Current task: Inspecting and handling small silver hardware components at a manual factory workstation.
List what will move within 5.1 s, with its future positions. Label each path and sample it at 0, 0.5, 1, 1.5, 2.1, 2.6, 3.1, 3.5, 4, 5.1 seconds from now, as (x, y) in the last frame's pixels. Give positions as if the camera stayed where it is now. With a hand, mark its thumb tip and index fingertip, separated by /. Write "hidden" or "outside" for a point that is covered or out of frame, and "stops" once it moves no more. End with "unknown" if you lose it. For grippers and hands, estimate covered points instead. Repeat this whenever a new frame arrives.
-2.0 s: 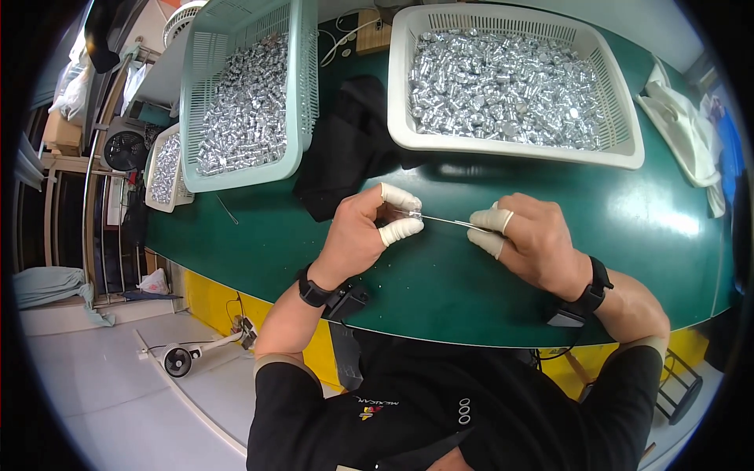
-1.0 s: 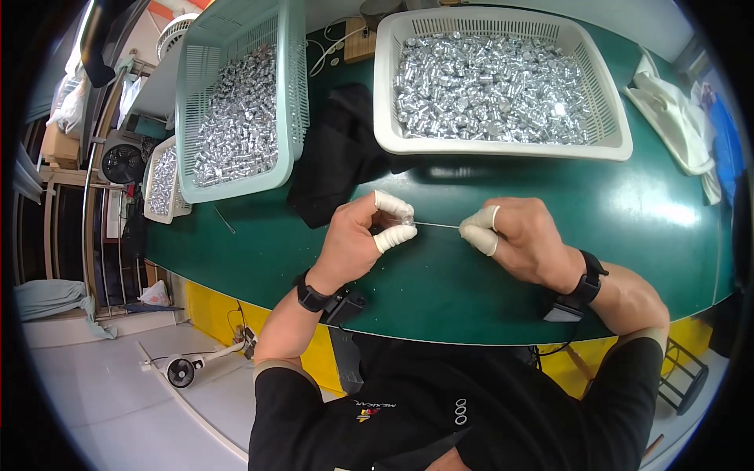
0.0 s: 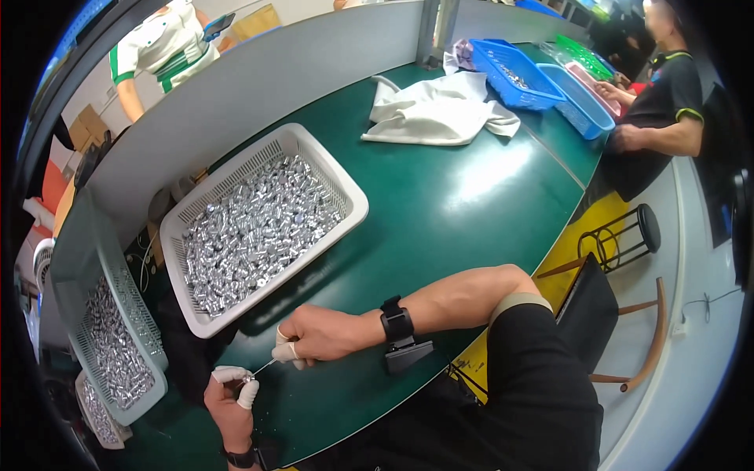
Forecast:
thin metal rod: (264, 366) (269, 369) (274, 365) (279, 363) (270, 337) (267, 336) (267, 342) (273, 336) (274, 340) (269, 349)
small silver cylindrical component: (249, 378) (256, 376) (260, 375) (268, 374) (236, 361) (234, 365) hidden hidden hidden hidden
left hand: (253, 380)/(241, 375) (257, 377)/(247, 373) (263, 378)/(255, 373) (271, 379)/(263, 374) (241, 366)/(233, 357) (235, 369)/(229, 358) (156, 310)/(147, 291) (123, 353)/(117, 343) (132, 366)/(127, 355) (244, 374)/(234, 362)
right hand: (282, 362)/(294, 361) (286, 365)/(293, 358) (295, 361)/(293, 352) (289, 352)/(300, 357) (285, 317)/(298, 329) (283, 318)/(295, 329) (285, 329)/(298, 335) (291, 322)/(301, 329) (289, 326)/(300, 333) (292, 339)/(297, 340)

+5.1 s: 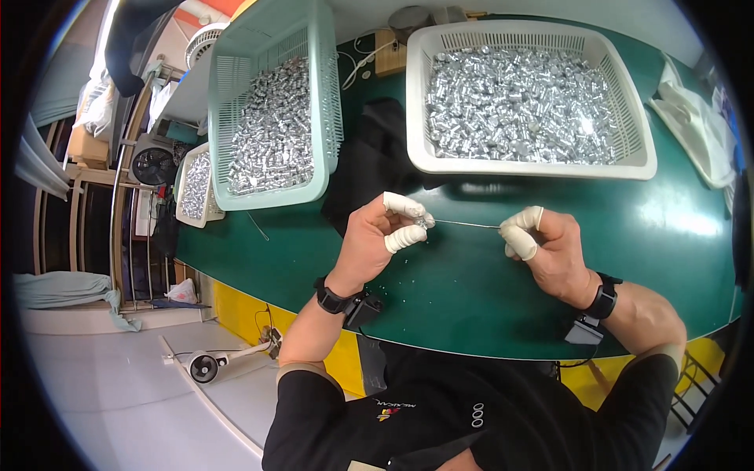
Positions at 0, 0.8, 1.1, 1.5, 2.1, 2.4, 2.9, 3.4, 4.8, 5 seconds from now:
thin metal rod: (474, 225) (471, 234) (468, 246) (466, 244) (467, 238) (465, 244) (469, 233) (471, 230) (473, 238) (469, 241)
small silver cylindrical component: (422, 223) (427, 234) (443, 245) (440, 240) (437, 237) (435, 239) (439, 238) (419, 227) (425, 222) (433, 233)
left hand: (423, 231)/(420, 213) (430, 245)/(423, 226) (446, 257)/(440, 239) (442, 250)/(435, 233) (441, 248)/(434, 230) (437, 246)/(431, 228) (439, 248)/(437, 226) (425, 236)/(414, 215) (426, 233)/(423, 214) (434, 242)/(433, 225)
right hand: (507, 232)/(508, 236) (503, 238)/(506, 244) (494, 253)/(496, 261) (496, 251)/(498, 244) (492, 248)/(494, 240) (494, 251)/(498, 242) (498, 227)/(494, 237) (510, 233)/(506, 233) (507, 246)/(508, 243) (502, 252)/(502, 248)

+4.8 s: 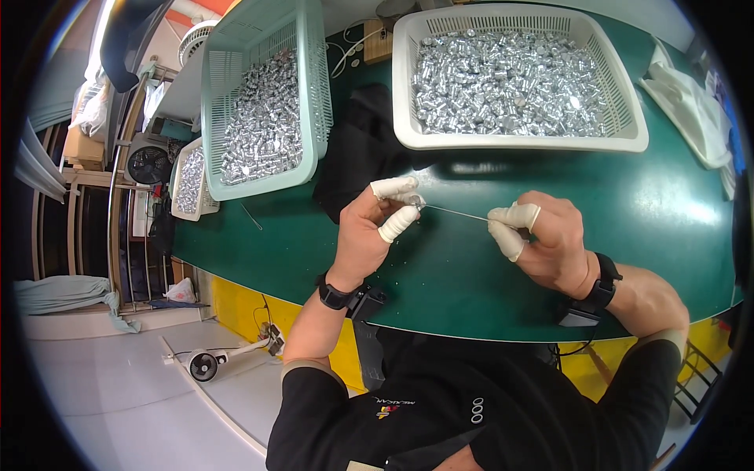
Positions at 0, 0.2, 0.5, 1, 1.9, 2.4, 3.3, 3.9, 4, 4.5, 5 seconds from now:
thin metal rod: (463, 213) (459, 217) (457, 214) (458, 214) (455, 218) (456, 219) (465, 192) (451, 230) stops
small silver cylindrical component: (415, 201) (424, 212) (431, 216) (428, 214) (426, 215) (428, 218) (394, 184) (412, 188) hidden hidden hidden
left hand: (416, 212)/(413, 194) (425, 221)/(423, 204) (431, 227)/(429, 209) (429, 225)/(426, 209) (426, 224)/(424, 208) (428, 225)/(426, 209) (410, 205)/(405, 189) (414, 193)/(413, 177) (429, 163)/(428, 143) (278, 105)/(278, 92) (288, 126)/(290, 113)
right hand: (498, 221)/(499, 217) (494, 227)/(494, 223) (488, 221)/(489, 220) (485, 210)/(492, 226) (485, 218)/(490, 210) (491, 224)/(487, 214) (495, 201)/(499, 215) (480, 226)/(488, 238) (480, 229)/(491, 240) stops

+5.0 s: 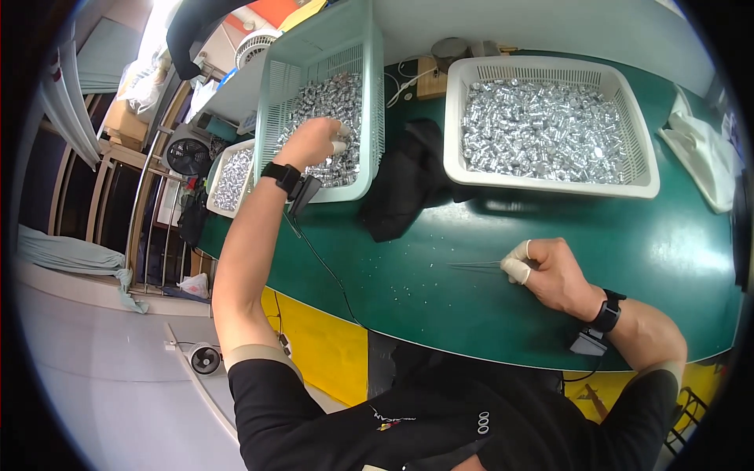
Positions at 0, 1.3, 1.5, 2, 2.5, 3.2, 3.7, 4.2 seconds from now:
thin metal rod: (481, 263) (504, 213) (498, 214) (501, 218) (495, 234) (493, 248) (482, 241) (485, 246)
small silver cylindrical component: hidden (510, 309) (494, 285) (447, 222) (449, 227) (468, 245) (451, 244) (456, 250)
left hand: (340, 146)/(342, 134) (484, 318)/(501, 294) (500, 329)/(520, 308) (448, 232)/(455, 218) (441, 227)/(452, 214) (464, 251)/(470, 236) (446, 242)/(450, 239) (456, 253)/(452, 236)
right hand: (507, 263)/(511, 269) (535, 221)/(528, 231) (532, 223)/(525, 232) (532, 228)/(525, 237) (527, 242)/(525, 252) (517, 251)/(516, 263) (505, 244)/(506, 237) (505, 242)/(512, 246)

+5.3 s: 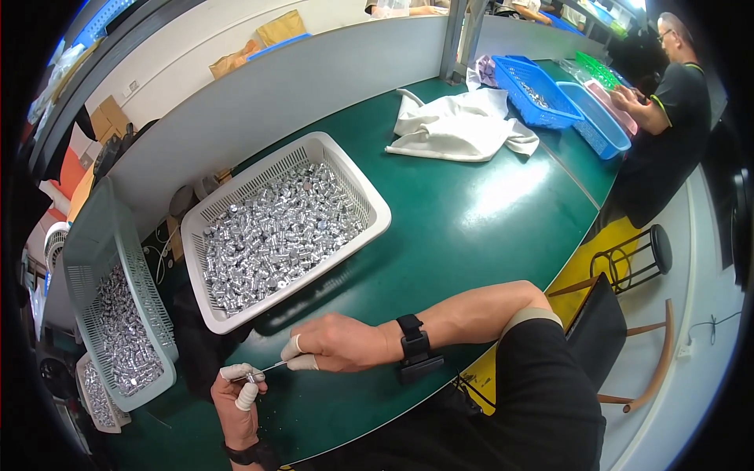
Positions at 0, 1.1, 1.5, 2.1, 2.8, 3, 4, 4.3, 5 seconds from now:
thin metal rod: (275, 366) (271, 366) (278, 368) (263, 375) (280, 353) (280, 354) (280, 354) stops
small silver cylindrical component: (253, 377) (256, 384) (266, 388) (251, 399) (255, 370) (259, 372) (259, 371) (258, 368) (273, 370)
left hand: (257, 383)/(247, 370) (259, 387)/(254, 374) (270, 393)/(264, 381) (257, 398)/(251, 384) (269, 376)/(252, 362) (273, 378)/(257, 364) (274, 376)/(257, 363) (270, 376)/(256, 361) (280, 377)/(273, 367)
right hand: (293, 361)/(294, 353) (291, 366)/(282, 357) (293, 361)/(292, 358) (284, 365)/(270, 367) (306, 336)/(295, 336) (306, 337)/(296, 339) (306, 340)/(296, 340) (308, 340)/(298, 340) (300, 342)/(303, 349)

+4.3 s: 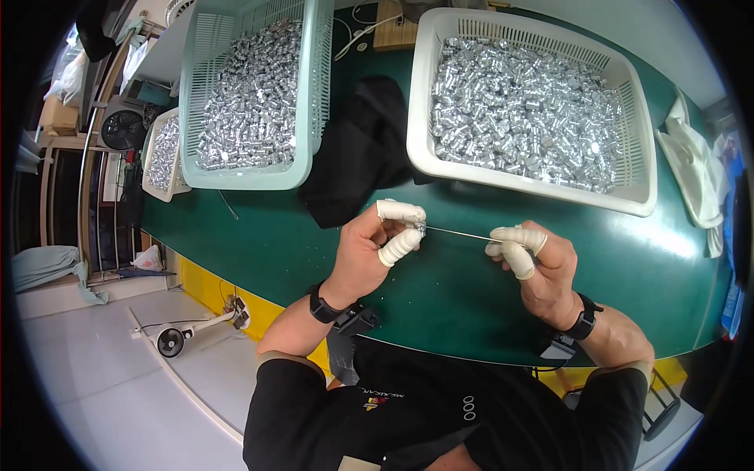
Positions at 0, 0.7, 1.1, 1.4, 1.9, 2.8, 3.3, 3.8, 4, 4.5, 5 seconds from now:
thin metal rod: (465, 234) (461, 239) (463, 243) (468, 253) (461, 256) (448, 243) (483, 218) (481, 213) (481, 216) (487, 212) (486, 220)
small silver cylindrical component: (418, 228) (429, 239) (435, 246) (433, 254) (425, 255) (422, 244) (416, 221) (419, 216) hidden hidden hidden
left hand: (426, 245)/(421, 219) (431, 251)/(431, 234) (436, 256)/(433, 240) (433, 263)/(430, 248) (426, 262)/(426, 250) (423, 253)/(416, 240) (420, 234)/(420, 219) (416, 219)/(421, 204) (443, 151)/(444, 119) unknown
right hand: (507, 245)/(495, 236) (495, 239)/(483, 244) (484, 254)/(482, 247) (491, 255)/(488, 243) (488, 257)/(484, 244) (473, 246)/(469, 245) (515, 214)/(506, 219) (513, 203)/(506, 211) (510, 207)/(503, 216) stops

